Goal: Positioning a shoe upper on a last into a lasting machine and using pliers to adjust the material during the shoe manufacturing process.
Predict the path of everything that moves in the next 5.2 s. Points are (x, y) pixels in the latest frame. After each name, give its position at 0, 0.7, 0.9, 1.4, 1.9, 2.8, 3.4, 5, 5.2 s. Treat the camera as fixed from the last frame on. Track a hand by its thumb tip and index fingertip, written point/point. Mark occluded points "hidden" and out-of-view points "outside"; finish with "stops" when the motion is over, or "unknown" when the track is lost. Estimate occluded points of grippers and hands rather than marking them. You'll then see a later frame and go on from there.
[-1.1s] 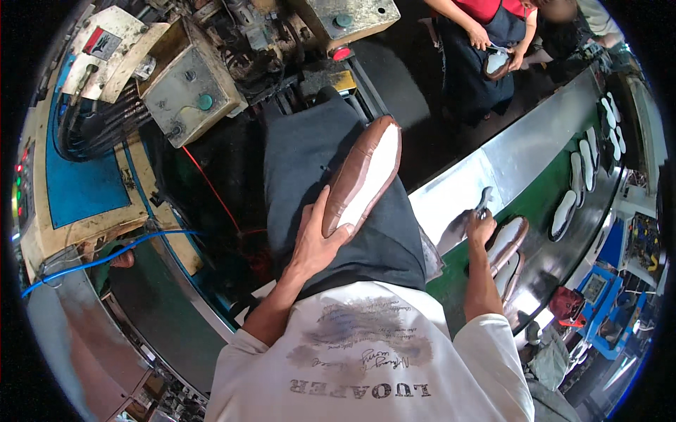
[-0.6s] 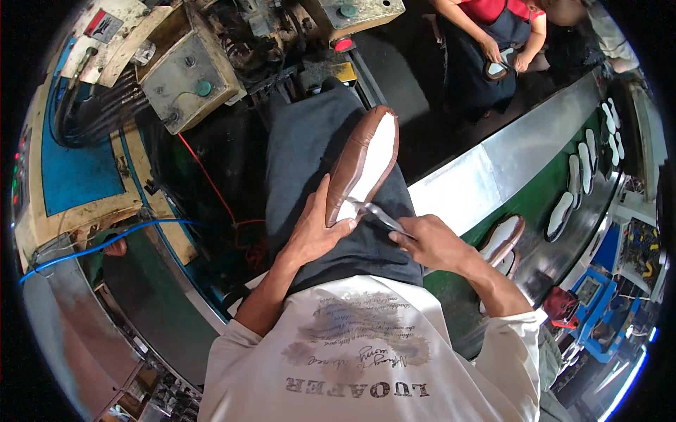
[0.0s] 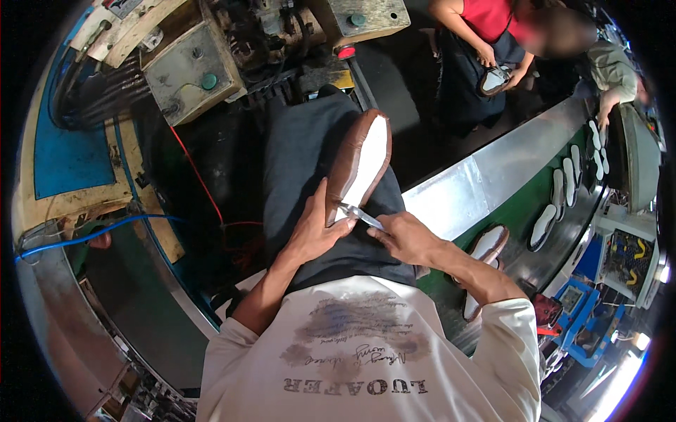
brown shoe upper on last with white insole: (360, 167) (361, 168) (361, 168) (361, 175) (364, 175) (363, 170) (356, 171) (135, 263) (106, 251)
metal lasting pliers: (365, 217) (366, 222) (364, 220) (381, 220) (382, 222) (363, 228) (356, 225) (436, 189) (444, 205)
left hand: (348, 224)/(324, 181) (352, 226)/(324, 179) (351, 228)/(325, 182) (342, 217)/(328, 187) (350, 217)/(332, 185) (356, 241)/(334, 183) (348, 237)/(325, 182) (149, 258)/(131, 254) (140, 243)/(133, 236)
right hand: (374, 234)/(384, 233) (379, 239)/(388, 235) (385, 229)/(389, 221) (385, 240)/(400, 241) (390, 234)/(407, 234) (368, 232)/(382, 223) (369, 240)/(379, 229) (433, 181)/(434, 186) (440, 198)/(439, 195)

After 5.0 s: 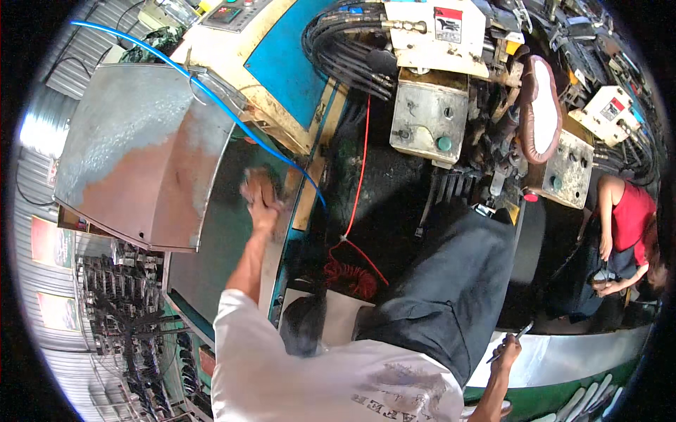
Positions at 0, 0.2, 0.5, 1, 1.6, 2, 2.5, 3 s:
brown shoe upper on last with white insole: (259, 190) (245, 158) stops
metal lasting pliers: (510, 342) (503, 356) (503, 372) (513, 362) stops
brown shoe upper on last with white insole: (501, 405) (501, 405) (501, 405) (492, 419) (581, 344) (527, 308) (517, 317) (521, 311)
left hand: (281, 202)/(268, 183) (283, 185)/(281, 175) (407, 197)/(410, 181) (489, 300)/(498, 292) (532, 313)/(545, 286) (501, 267)/(504, 235) (508, 264)/(515, 258) (494, 276)/(499, 263)
right hand: (510, 335)/(508, 338) (502, 350)/(503, 347) (497, 374)/(506, 383) (491, 404)/(487, 411) (565, 324)/(566, 316) (481, 345)/(490, 328) (502, 283)/(520, 272) (511, 296)/(516, 283)

